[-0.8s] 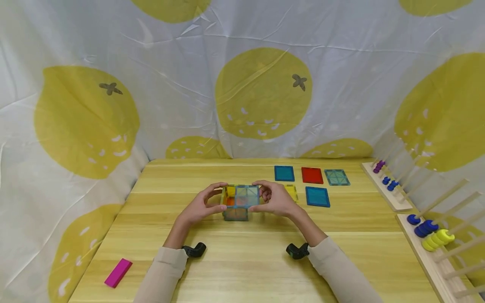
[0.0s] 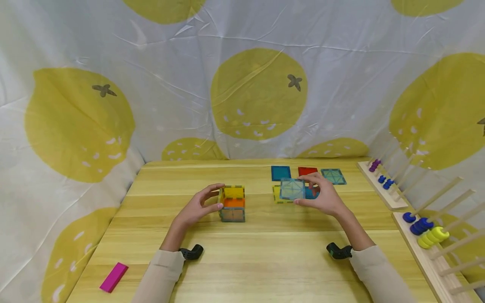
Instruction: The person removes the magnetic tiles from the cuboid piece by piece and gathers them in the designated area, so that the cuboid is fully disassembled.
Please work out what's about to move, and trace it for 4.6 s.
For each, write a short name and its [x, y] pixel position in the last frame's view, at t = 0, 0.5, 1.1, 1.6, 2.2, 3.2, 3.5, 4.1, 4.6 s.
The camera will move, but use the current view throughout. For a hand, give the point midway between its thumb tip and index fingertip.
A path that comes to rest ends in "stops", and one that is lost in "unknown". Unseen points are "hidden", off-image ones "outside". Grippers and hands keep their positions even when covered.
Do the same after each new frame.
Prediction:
light blue translucent square tile: [293, 189] [326, 190] [341, 197] [342, 198] hidden [342, 199] stops
right hand: [292, 190] [325, 191] [341, 197] [341, 198] [308, 185] [243, 204] [237, 206] [228, 207] [223, 206]

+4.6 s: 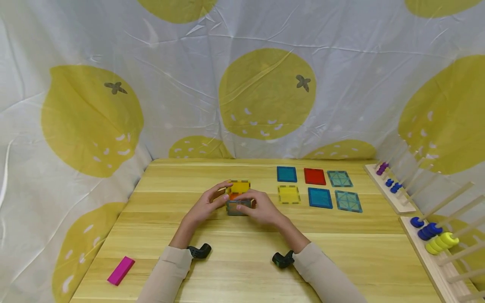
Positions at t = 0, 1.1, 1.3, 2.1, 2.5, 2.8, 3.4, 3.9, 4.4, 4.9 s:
light blue translucent square tile: [239, 208] [247, 203] [251, 204] [279, 202] [291, 209] [295, 214] [294, 219] stops
left hand: [224, 192] [225, 192] [226, 195] [222, 199] stops
right hand: [229, 205] [243, 197] [247, 196] [277, 197] [290, 203] [293, 208] [293, 213] [290, 197] [269, 189] [247, 191]

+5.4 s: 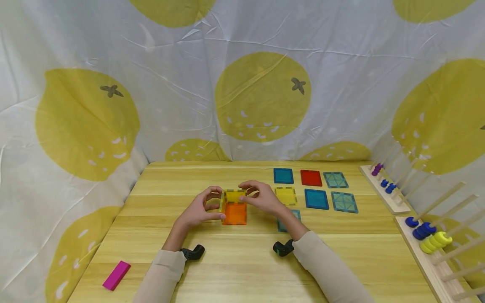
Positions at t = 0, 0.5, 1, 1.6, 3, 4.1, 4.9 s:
yellow translucent square tile: [236, 196] [235, 196] [235, 196] [237, 195] [305, 204] [322, 222] [321, 224]
right hand: [234, 193] [228, 193] [225, 192] [231, 190] [304, 197] [322, 215] [309, 199]

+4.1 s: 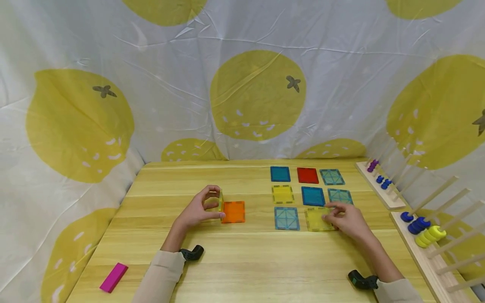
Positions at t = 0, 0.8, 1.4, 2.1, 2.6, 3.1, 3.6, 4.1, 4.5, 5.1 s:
orange translucent square tile: [233, 212] [233, 212] [233, 212] [233, 212] [234, 210] [233, 210] [234, 211] [235, 210] [240, 209] [263, 205]
right hand: [319, 212] [306, 197] [268, 196] [236, 207] [229, 210] [225, 212] [225, 213] [228, 213] [232, 211] [254, 206]

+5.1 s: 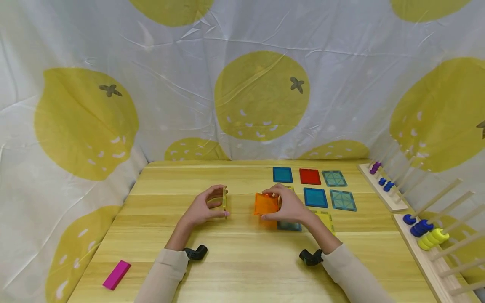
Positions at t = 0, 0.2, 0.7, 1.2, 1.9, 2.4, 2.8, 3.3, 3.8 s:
yellow translucent square tile: [225, 201] [225, 202] [225, 203] [230, 201] [230, 202] [239, 205] [254, 215] [279, 241] [295, 251]
orange translucent square tile: [266, 205] [282, 204] [318, 207] [344, 216] [351, 222] stops
left hand: [222, 201] [222, 202] [222, 203] [226, 201] [227, 202] [238, 206] [253, 217] [280, 243] [295, 254]
right hand: [257, 206] [272, 206] [309, 208] [334, 215] [341, 223] stops

